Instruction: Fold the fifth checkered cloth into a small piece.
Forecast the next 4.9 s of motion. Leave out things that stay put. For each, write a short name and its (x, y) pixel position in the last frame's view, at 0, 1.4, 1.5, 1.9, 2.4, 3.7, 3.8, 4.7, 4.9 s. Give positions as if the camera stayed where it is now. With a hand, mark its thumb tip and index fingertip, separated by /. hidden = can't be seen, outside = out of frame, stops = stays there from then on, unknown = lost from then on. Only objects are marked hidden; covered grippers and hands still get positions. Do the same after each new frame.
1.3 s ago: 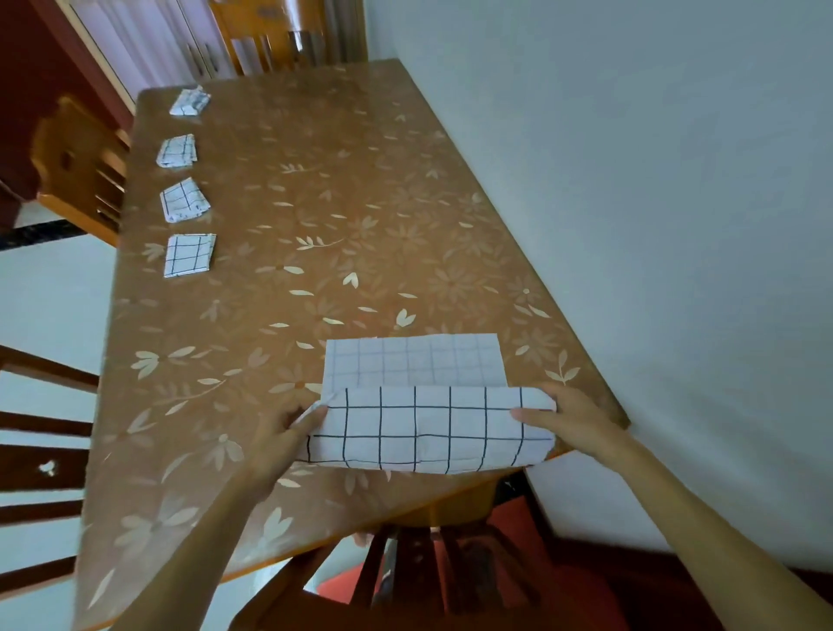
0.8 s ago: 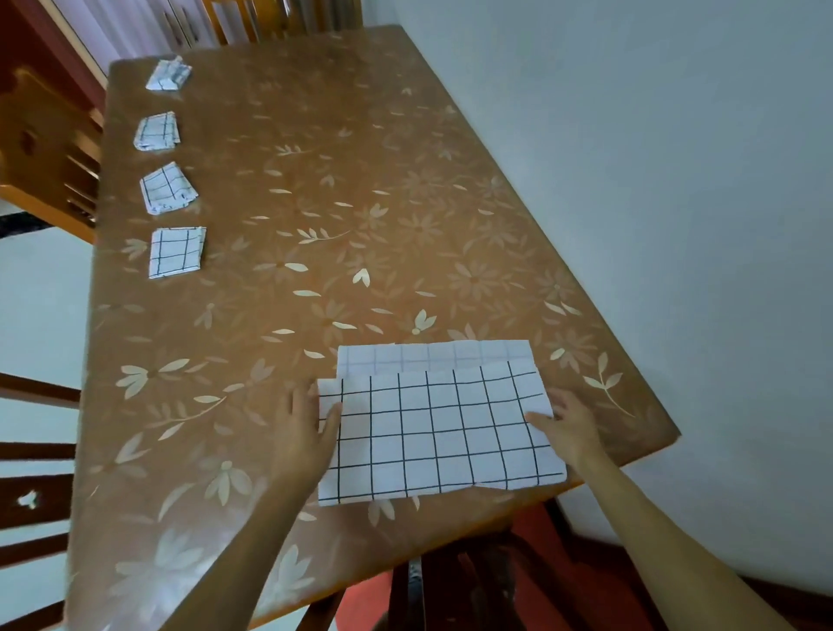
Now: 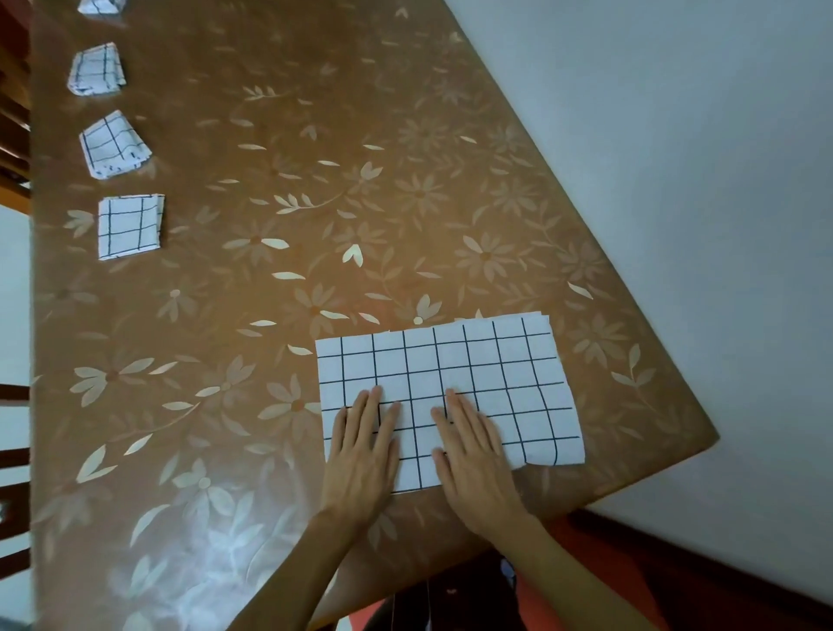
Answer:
white checkered cloth: (449, 398) (435, 444) (425, 444) (430, 483) (468, 494) (456, 455) (458, 455) (450, 462) (453, 464)
left hand: (392, 441)/(390, 405) (469, 534)/(491, 488) (453, 525)/(483, 485) (437, 542)/(444, 565) (380, 488)/(383, 506) (412, 502)/(408, 465) (413, 503)/(403, 455) (471, 533)/(464, 494) (481, 546)/(488, 509)
right hand: (440, 446)/(443, 405) (534, 515)/(539, 549) (550, 501)/(533, 519) (578, 553)/(567, 515) (535, 547)/(536, 483) (434, 500)/(437, 448) (422, 504)/(430, 448) (515, 490)/(514, 451) (538, 517)/(531, 475)

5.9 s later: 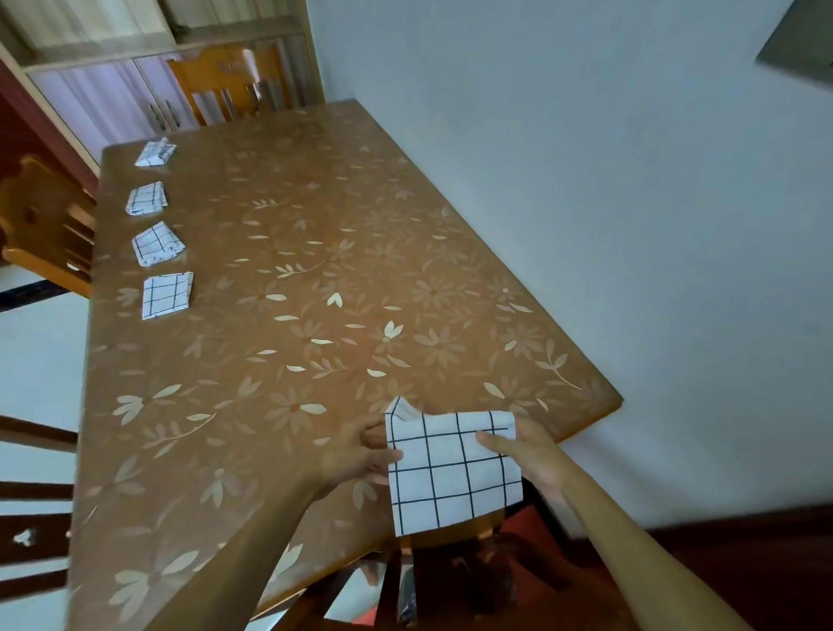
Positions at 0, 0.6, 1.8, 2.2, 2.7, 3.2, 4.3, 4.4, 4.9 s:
white checkered cloth: (453, 468) (443, 461) (411, 440) (416, 446) (419, 449) (419, 433) stops
left hand: (403, 458)/(407, 421) (373, 434)/(393, 437) (395, 471)/(396, 435) (390, 467)/(396, 445) (408, 493)/(407, 463) (402, 448)/(392, 460) (396, 451)/(384, 415) (397, 453)/(383, 413) (417, 479)/(422, 434)
right hand: (476, 431)/(471, 411) (503, 415)/(477, 422) (436, 446)/(437, 418) (437, 421)/(448, 429) (444, 465)/(449, 453) (462, 460)/(441, 416) (449, 440)/(457, 446) (449, 443)/(458, 446) (441, 450)/(434, 422)

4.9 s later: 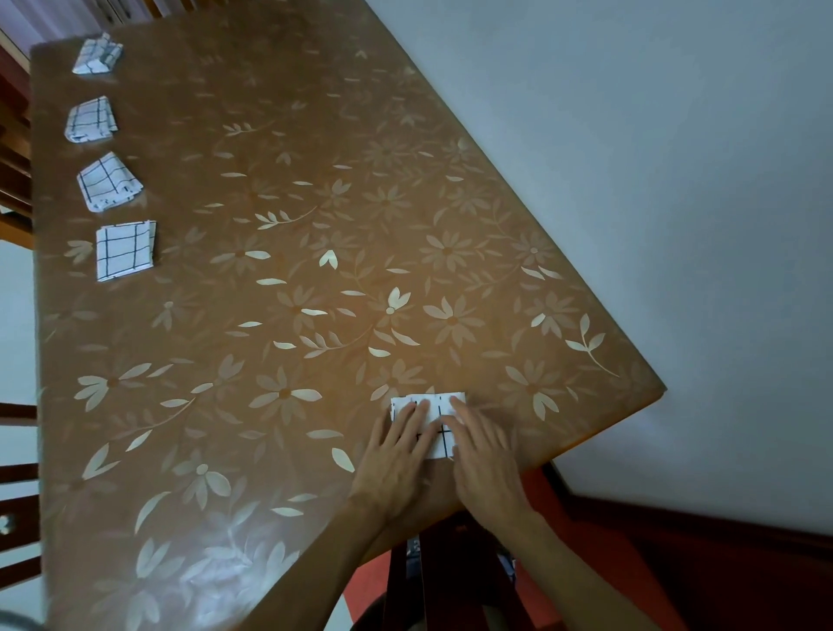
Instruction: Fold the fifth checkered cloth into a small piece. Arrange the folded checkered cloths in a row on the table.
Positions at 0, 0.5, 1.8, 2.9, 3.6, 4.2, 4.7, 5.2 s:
white checkered cloth: (431, 424) (430, 427) outside outside outside outside outside (110, 309)
left hand: (426, 478)/(433, 426) (396, 459)/(396, 420) outside outside outside outside outside (53, 286)/(93, 278)
right hand: (455, 451)/(447, 417) (461, 441)/(466, 401) outside outside outside outside outside (89, 340)/(104, 344)

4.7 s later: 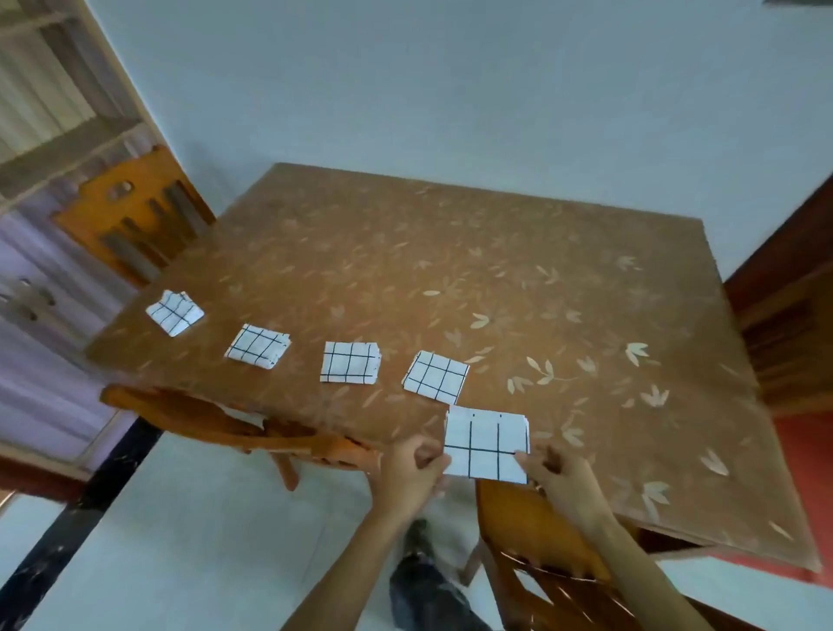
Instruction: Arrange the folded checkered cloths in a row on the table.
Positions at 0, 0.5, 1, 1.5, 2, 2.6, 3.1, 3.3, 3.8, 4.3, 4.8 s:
white checkered cloth: (485, 445) (505, 396) stops
white checkered cloth: (436, 377) (436, 377) (436, 377) (436, 377) (427, 399) (432, 393) (429, 397) (434, 391) (436, 380) stops
left hand: (448, 457)/(445, 449) (477, 407)/(479, 387) (472, 447)/(489, 416) (435, 367)/(441, 356) (415, 376)/(408, 365) (413, 389)/(416, 375) (417, 408)/(415, 388) (402, 411)/(415, 385) (391, 376)/(394, 365) (338, 369)/(327, 363) (345, 348)/(328, 321)
right hand: (518, 456)/(526, 470) (534, 413)/(537, 411) (498, 412)/(510, 394) (482, 378)/(483, 370) (454, 387)/(466, 379) (464, 383)/(466, 377) (423, 422)/(438, 398) (426, 405)/(440, 397) (406, 369)/(411, 372) (374, 379)/(378, 370) (378, 361)/(384, 359)

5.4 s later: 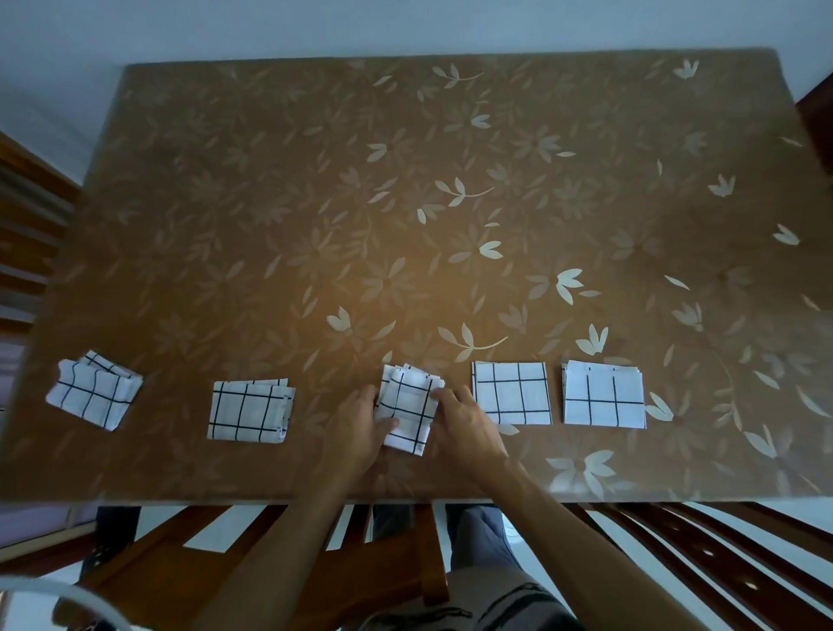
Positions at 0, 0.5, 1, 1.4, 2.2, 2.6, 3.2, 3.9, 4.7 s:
white checkered cloth: (409, 409) (424, 406) (428, 389) (426, 396) (412, 401) (412, 400) (430, 394) stops
left hand: (399, 416)/(385, 400) (402, 405)/(407, 386) (398, 405)/(388, 388) (404, 399)/(388, 412) (403, 410)/(394, 415) (399, 409)/(385, 439) (433, 415)/(415, 373) (434, 420)/(425, 370) (260, 416)/(244, 397)
right hand: (437, 415)/(434, 389) (442, 415)/(458, 381) (460, 401)/(467, 401) (462, 402)/(463, 381) (426, 415)/(434, 376) (418, 451)/(427, 393) (444, 425)/(429, 385) (461, 416)/(445, 382) (356, 408)/(350, 394)

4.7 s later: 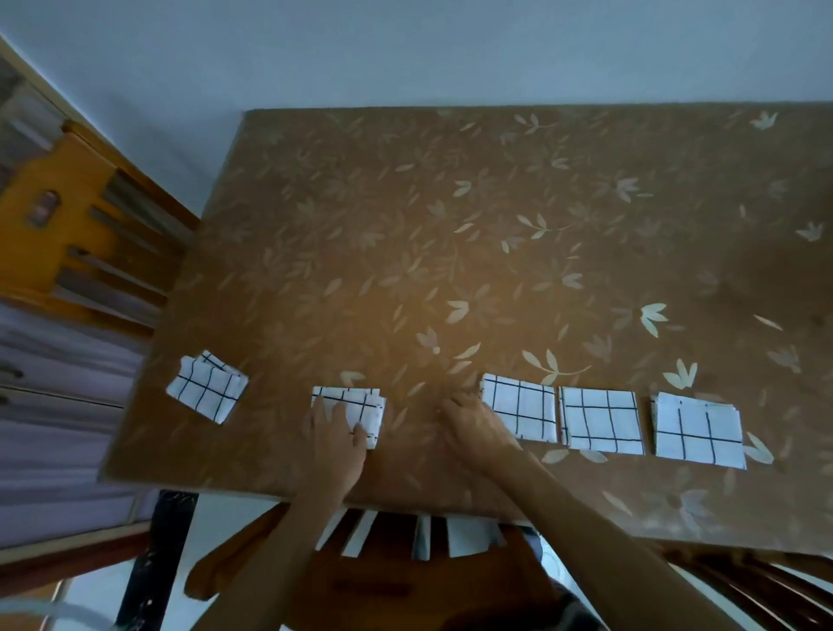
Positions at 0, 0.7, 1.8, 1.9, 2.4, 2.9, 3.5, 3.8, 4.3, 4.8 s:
white checkered cloth: (348, 415) (413, 403) (423, 402) stops
white checkered cloth: (207, 386) (207, 386) (232, 390) (249, 392) (248, 397) (287, 383) (330, 390) (341, 392) stops
left hand: (359, 420)/(343, 402) (388, 419)/(390, 392) (224, 406)/(229, 380) (237, 412)/(248, 385) (251, 388)/(216, 374) (262, 380)/(240, 366) (313, 383)/(319, 377) (323, 383)/(322, 359) (320, 399)/(326, 387) (384, 407)/(393, 392)
right hand: (450, 421)/(442, 408) (441, 424)/(444, 391) (264, 400)/(275, 382) (273, 397)/(285, 376) (276, 408)/(289, 386) (303, 402)/(305, 388) (350, 384)/(382, 361) (357, 409)/(353, 381) (357, 415)/(352, 389) (484, 395)/(468, 372)

